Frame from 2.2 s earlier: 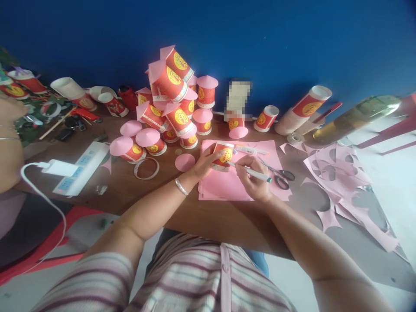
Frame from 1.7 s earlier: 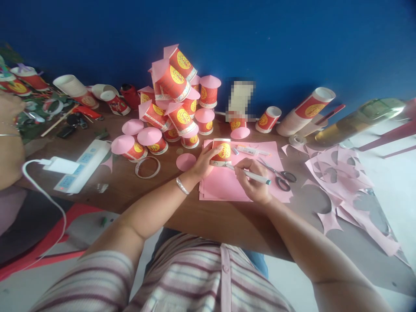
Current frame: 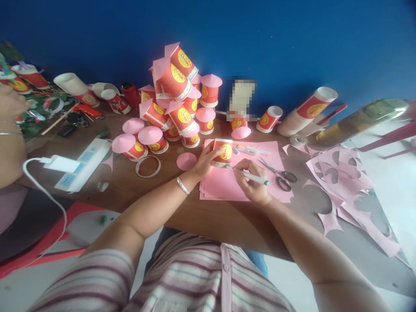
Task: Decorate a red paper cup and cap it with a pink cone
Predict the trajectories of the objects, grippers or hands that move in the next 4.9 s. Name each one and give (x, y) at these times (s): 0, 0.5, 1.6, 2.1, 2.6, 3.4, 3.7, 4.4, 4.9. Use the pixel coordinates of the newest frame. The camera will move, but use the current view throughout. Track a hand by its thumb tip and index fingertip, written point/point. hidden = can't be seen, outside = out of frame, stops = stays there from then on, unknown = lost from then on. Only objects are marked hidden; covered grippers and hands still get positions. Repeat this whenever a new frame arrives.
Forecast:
white marker with green end: (254, 178) (254, 176) (261, 170) (259, 161) (261, 164) (251, 176) (251, 176) (255, 174) (256, 173)
right hand: (237, 168)/(236, 174) (237, 167)/(237, 173) (243, 162)/(242, 169) (248, 154)/(245, 161) (242, 160)/(243, 163) (231, 170)/(233, 172) (232, 169)/(233, 172) (236, 166)/(236, 169) (238, 164)/(238, 168)

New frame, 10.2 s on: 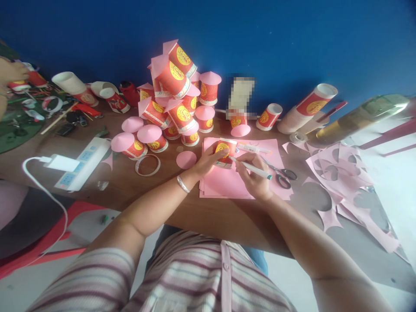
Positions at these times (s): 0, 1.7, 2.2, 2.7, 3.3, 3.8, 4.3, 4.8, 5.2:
red paper cup with yellow emblem: (225, 153) (219, 147) (221, 147) (221, 150) (219, 149) (219, 148) (218, 150) stops
white marker with green end: (255, 170) (248, 164) (244, 172) (239, 173) (248, 169) (257, 164) (246, 182) (241, 185) (239, 184)
left hand: (229, 149)/(229, 149) (216, 141)/(217, 145) (218, 141)/(216, 145) (225, 151)/(222, 147) (220, 143)/(220, 143) (223, 150)/(219, 143) (225, 144)/(221, 140) (227, 145)/(220, 140) (228, 146)/(220, 140)
right hand: (238, 162)/(238, 164) (232, 164)/(236, 158) (232, 162)/(231, 165) (233, 165)/(226, 165) (237, 161)/(233, 156) (244, 156)/(242, 154) (230, 171)/(230, 172) (228, 173)/(225, 176) (227, 173)/(225, 176)

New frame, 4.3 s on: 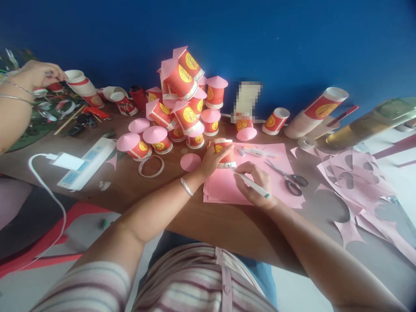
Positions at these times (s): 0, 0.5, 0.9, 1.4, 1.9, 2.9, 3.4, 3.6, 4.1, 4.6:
white marker with green end: (254, 185) (249, 189) (247, 188) (249, 187) (247, 190) (245, 189) (250, 191) (248, 191) stops
left hand: (232, 145)/(227, 142) (234, 147)/(226, 143) (235, 148)/(226, 142) (236, 148)/(228, 145) (235, 149)/(226, 143) (238, 152)/(228, 145) (233, 148)/(226, 141) (235, 149)/(227, 143) stops
right hand: (237, 174)/(237, 174) (234, 176)/(232, 178) (234, 176)/(231, 179) (237, 173)/(233, 177) (234, 178)/(231, 181) stops

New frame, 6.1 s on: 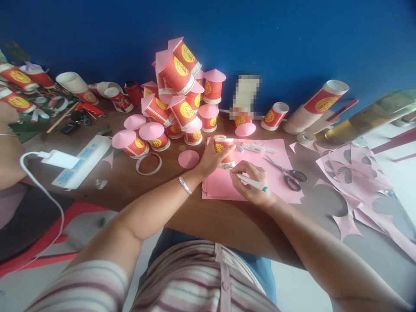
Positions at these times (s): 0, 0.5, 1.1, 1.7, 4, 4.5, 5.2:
white marker with green end: (252, 183) (247, 184) (249, 184) (249, 186) (248, 181) (252, 169) (258, 166)
left hand: (233, 145)/(227, 139) (236, 146)/(229, 142) (233, 143)/(228, 140) (229, 142)/(229, 137) (226, 150)/(223, 138) unknown
right hand: (233, 173)/(233, 176) (232, 173)/(230, 176) (233, 173)/(231, 176) (232, 174)/(230, 177) (238, 166)/(233, 166) (242, 161)/(240, 155) (246, 156)/(241, 150)

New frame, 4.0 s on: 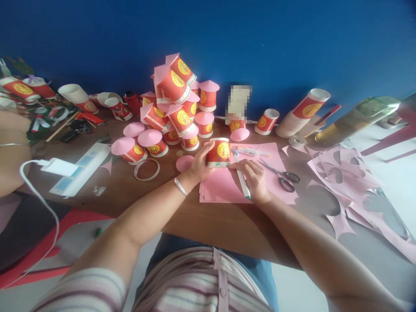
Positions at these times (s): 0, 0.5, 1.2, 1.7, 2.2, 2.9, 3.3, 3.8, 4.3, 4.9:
red paper cup with yellow emblem: (218, 153) (219, 154) (221, 156) (223, 157) (231, 164) (228, 165) stops
white marker with green end: (243, 183) (246, 172) (252, 169) (256, 164) (263, 157) (261, 155) (264, 154) (263, 154) (243, 158) (241, 157)
right hand: (233, 169)/(228, 169) (237, 164)/(234, 158) (240, 159)/(236, 153) (247, 153)/(239, 151) (253, 147)/(251, 150) (255, 146)/(251, 151) (257, 146)/(253, 148) (257, 146)/(252, 150) (239, 157)/(233, 146) (240, 157)/(233, 144)

